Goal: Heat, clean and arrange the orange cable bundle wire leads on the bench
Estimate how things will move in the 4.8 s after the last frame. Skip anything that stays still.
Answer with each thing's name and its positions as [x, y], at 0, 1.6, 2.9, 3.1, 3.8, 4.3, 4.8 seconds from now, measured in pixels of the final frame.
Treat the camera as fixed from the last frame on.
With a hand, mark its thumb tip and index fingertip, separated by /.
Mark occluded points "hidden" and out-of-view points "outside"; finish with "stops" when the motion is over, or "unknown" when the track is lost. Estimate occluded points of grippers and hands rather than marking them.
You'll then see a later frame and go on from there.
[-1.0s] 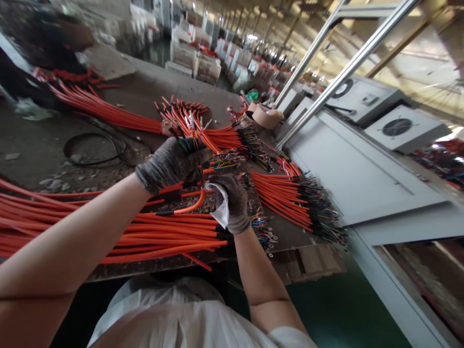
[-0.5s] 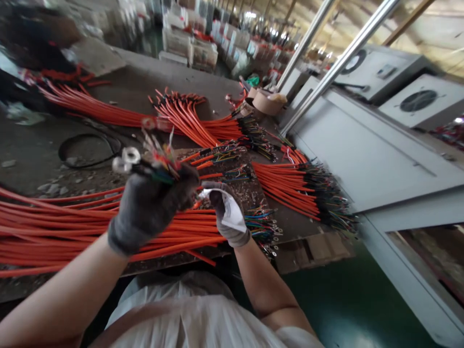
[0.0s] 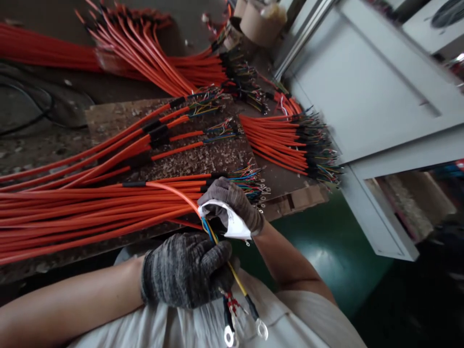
small white wipe: [232, 220] [259, 158] [261, 130] [269, 149] [213, 215] [191, 222] [200, 161]
orange cable with colored leads: hidden hidden [159, 167] [141, 177] [140, 227] [143, 218] [131, 191]
right hand: [201, 215]/[198, 215] [250, 152]/[241, 159] [247, 121]/[225, 127] [244, 134]/[227, 135] [181, 196]/[171, 194] [166, 197]/[163, 201] [171, 156]/[171, 171]

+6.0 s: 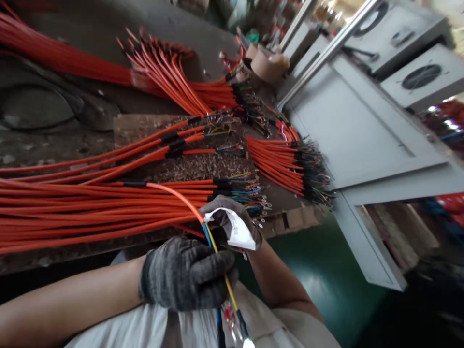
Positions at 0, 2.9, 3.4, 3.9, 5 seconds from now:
small white wipe: [236, 228] [273, 152] [257, 157] [229, 192] [210, 169]
orange cable with colored leads: hidden [195, 156] [189, 147] [170, 205] [154, 168]
left hand: [225, 285]/[235, 269] [233, 139]/[232, 135] [220, 129]/[216, 128] [168, 179]/[181, 170] [170, 157]/[161, 127]
right hand: [206, 217]/[201, 214] [261, 141]/[246, 143] [235, 151]/[219, 152] [213, 172]/[203, 171] [186, 159]/[186, 159]

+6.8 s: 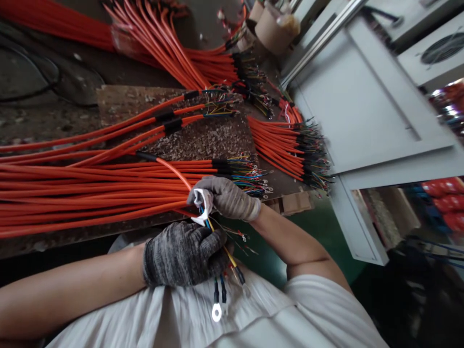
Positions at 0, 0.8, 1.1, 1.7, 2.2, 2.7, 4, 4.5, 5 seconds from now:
small white wipe: [203, 206] [292, 116] [304, 105] [307, 107] [294, 120] [310, 142] [301, 126] [233, 159] [222, 197]
orange cable with colored leads: [178, 174] [187, 139] [199, 140] [206, 139] [218, 149] hidden hidden hidden hidden
orange cable with colored leads: hidden hidden hidden hidden hidden hidden [161, 145] [129, 133] [164, 199]
right hand: [192, 203]/[189, 209] [255, 112]/[247, 106] [275, 99]/[266, 97] [284, 98]/[281, 94] [275, 112]/[265, 112] [300, 133]/[289, 131] [281, 118]/[273, 106] [222, 139]/[211, 147] [182, 186]/[188, 185]

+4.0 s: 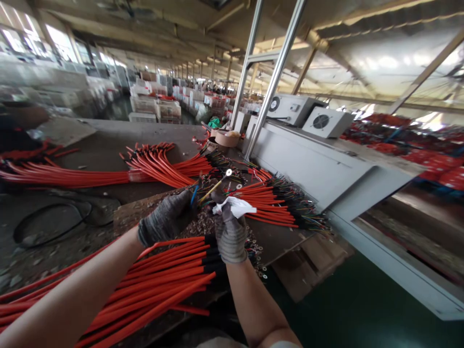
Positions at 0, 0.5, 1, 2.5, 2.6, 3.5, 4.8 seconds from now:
small white wipe: [236, 206] [206, 238] [201, 274] [182, 221] [174, 224] [215, 259] [203, 244]
orange cable with colored leads: [154, 247] [136, 249] [157, 291] [140, 260] [141, 259] [174, 265] [175, 245]
right hand: [222, 206]/[218, 200] [193, 229]/[191, 234] [170, 274]/[177, 272] [163, 220]/[166, 215] [161, 219]/[162, 215] [197, 268]/[194, 274] [199, 234]/[188, 226]

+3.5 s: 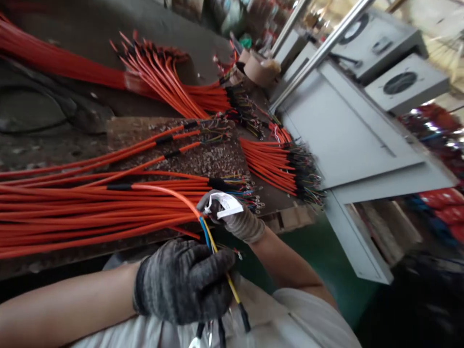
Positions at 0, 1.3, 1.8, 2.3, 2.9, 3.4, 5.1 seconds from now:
small white wipe: [225, 204] [218, 186] [272, 146] [271, 148] [174, 177] outside hidden
orange cable with colored leads: [181, 198] [185, 178] [187, 174] [204, 168] hidden hidden hidden
left hand: [227, 286]/[232, 265] [183, 136]/[180, 139] [156, 179]/[161, 174] [210, 174]/[203, 179] [139, 187]/[154, 186] outside/[20, 158] unknown
right hand: [204, 207]/[200, 211] [215, 173]/[204, 161] [248, 143]/[236, 141] [252, 149]/[248, 149] [180, 170]/[175, 165] [22, 112]/[7, 90] unknown

